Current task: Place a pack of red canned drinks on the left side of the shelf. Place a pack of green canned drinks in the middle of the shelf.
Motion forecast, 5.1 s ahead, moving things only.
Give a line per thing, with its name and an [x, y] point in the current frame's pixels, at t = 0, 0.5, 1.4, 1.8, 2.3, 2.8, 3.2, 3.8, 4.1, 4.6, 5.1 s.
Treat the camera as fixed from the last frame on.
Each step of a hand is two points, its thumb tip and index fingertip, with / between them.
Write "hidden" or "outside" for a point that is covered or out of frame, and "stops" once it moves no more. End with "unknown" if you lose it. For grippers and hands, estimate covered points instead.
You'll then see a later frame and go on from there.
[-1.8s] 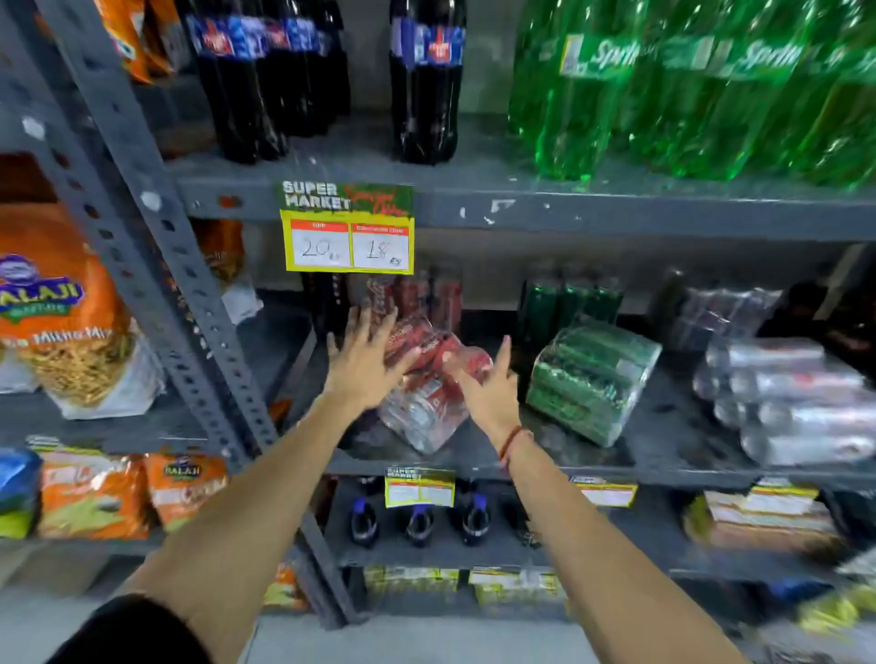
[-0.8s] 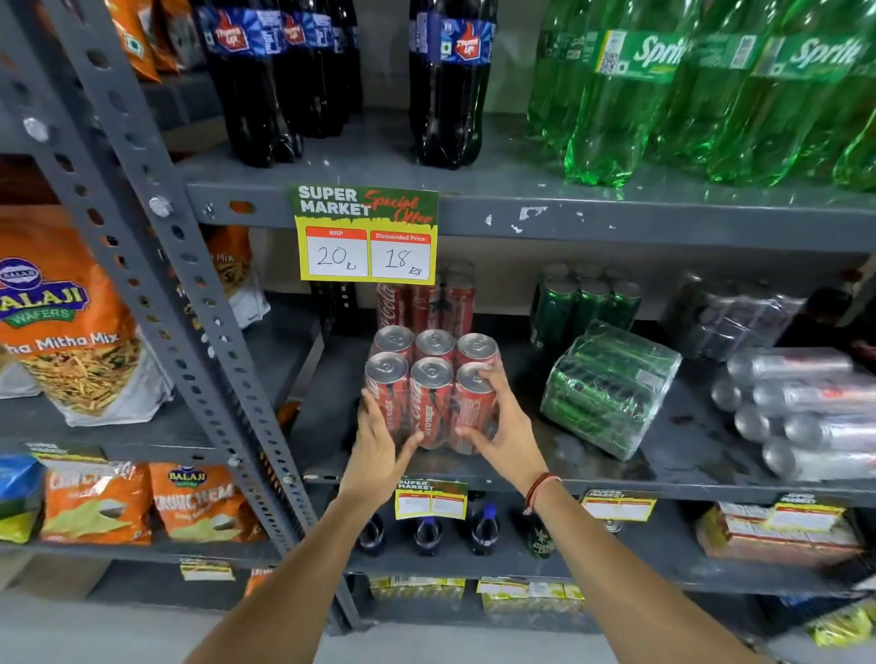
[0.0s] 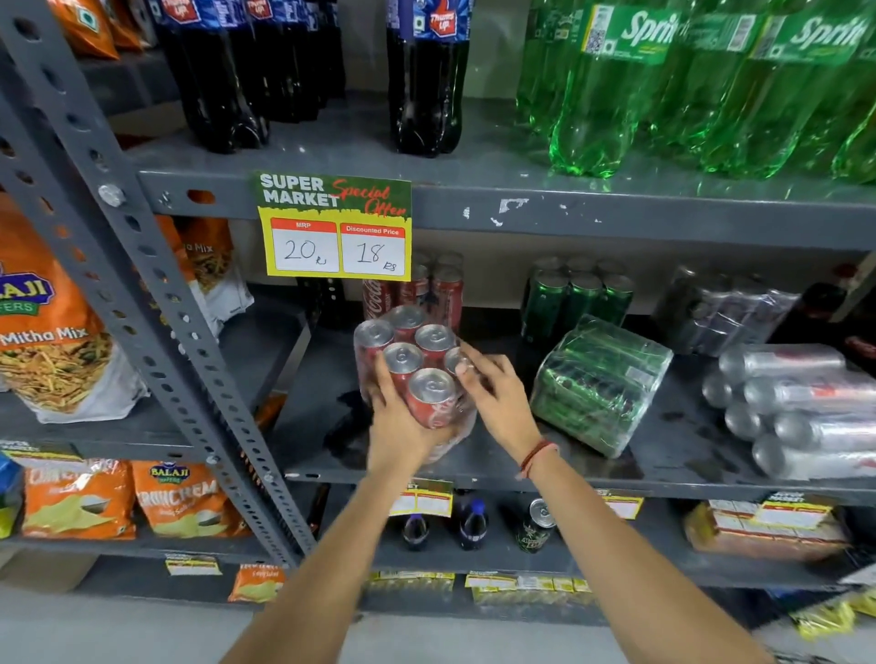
six-pack of red Coca-Cola cans: [415, 378] [413, 384] [402, 372] [381, 373] stops
six-pack of green cans: [601, 385] [601, 385] [601, 385] [597, 386] [599, 385] [630, 371] [636, 390] [651, 402] [639, 397] [640, 393] [612, 388]
left hand: [471, 422]/[379, 351] [433, 421]/[349, 348] [385, 401]/[339, 333] [600, 412]/[529, 367] [648, 381]/[538, 352] [650, 418]/[591, 321] [621, 453]/[609, 368] [667, 391]/[584, 365] [661, 380]/[579, 343] [622, 384]/[570, 366] [655, 423]/[587, 363]
right hand: [459, 367]/[461, 346] [428, 347]/[447, 329] [440, 370]/[465, 333] [613, 347]/[635, 316] [603, 361]/[599, 318] [638, 377]/[684, 319] [650, 428]/[705, 382] [689, 362]/[690, 326] [692, 373]/[675, 351] [684, 369]/[687, 341] [640, 361]/[634, 337]

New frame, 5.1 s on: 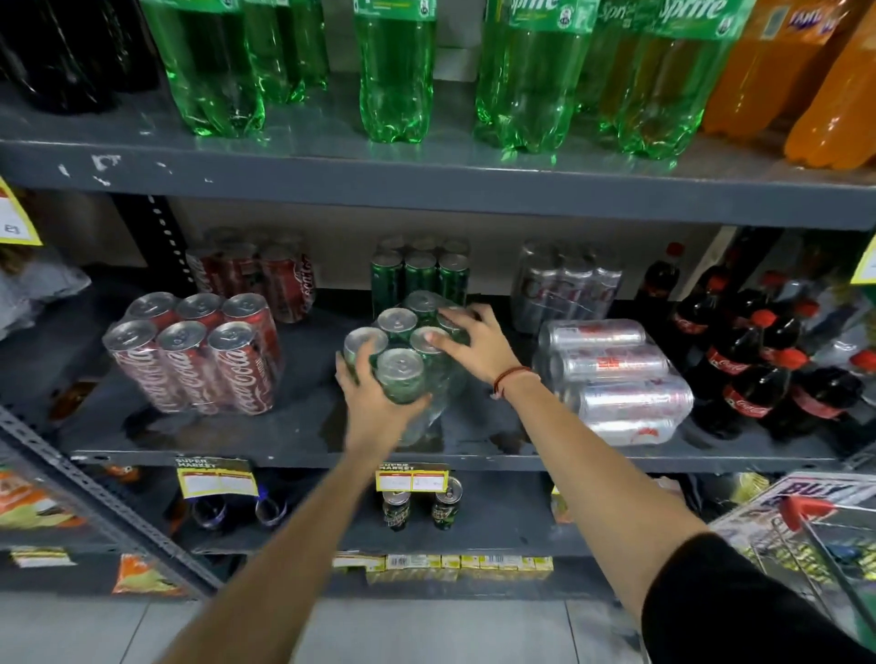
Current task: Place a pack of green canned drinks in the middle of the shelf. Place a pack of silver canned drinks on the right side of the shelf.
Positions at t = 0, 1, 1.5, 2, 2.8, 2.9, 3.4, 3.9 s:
six-pack of silver cans: [612, 381] [612, 381] [605, 386] [603, 374] [599, 365] [596, 365] [609, 354] [593, 359]
left hand: [436, 397]/[377, 339] [593, 345]/[569, 290] [625, 352]/[608, 314] [595, 362]/[553, 316] [691, 429]/[598, 325] [683, 418]/[595, 324] [560, 345]/[603, 304] [608, 386]/[570, 305]
right hand: [429, 337]/[442, 314] [638, 378]/[699, 395] [636, 370]/[680, 395] [618, 383]/[665, 344] [648, 343]/[649, 322] [646, 352]/[649, 328] [564, 357]/[593, 336] [627, 388]/[643, 314]

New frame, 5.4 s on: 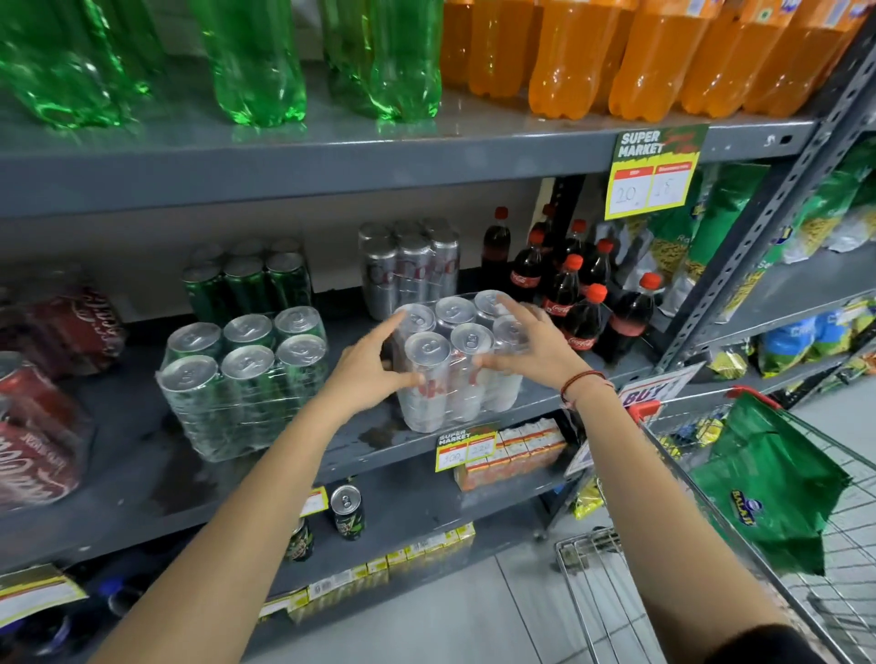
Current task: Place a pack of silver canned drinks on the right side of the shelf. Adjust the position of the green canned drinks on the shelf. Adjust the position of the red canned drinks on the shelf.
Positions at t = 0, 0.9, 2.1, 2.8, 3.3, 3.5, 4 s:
six-pack of red Coca-Cola cans: [33, 431] [33, 431] [33, 431] outside outside outside outside
six-pack of green cans: [246, 381] [246, 385] [209, 426] stops
six-pack of silver cans: [460, 359] [480, 352] stops
left hand: [426, 375]/[403, 307] [244, 415]/[191, 335] [46, 429]/outside outside outside outside outside
right hand: [473, 361]/[495, 295] [263, 407]/[281, 321] [163, 393]/[215, 313] outside outside outside outside

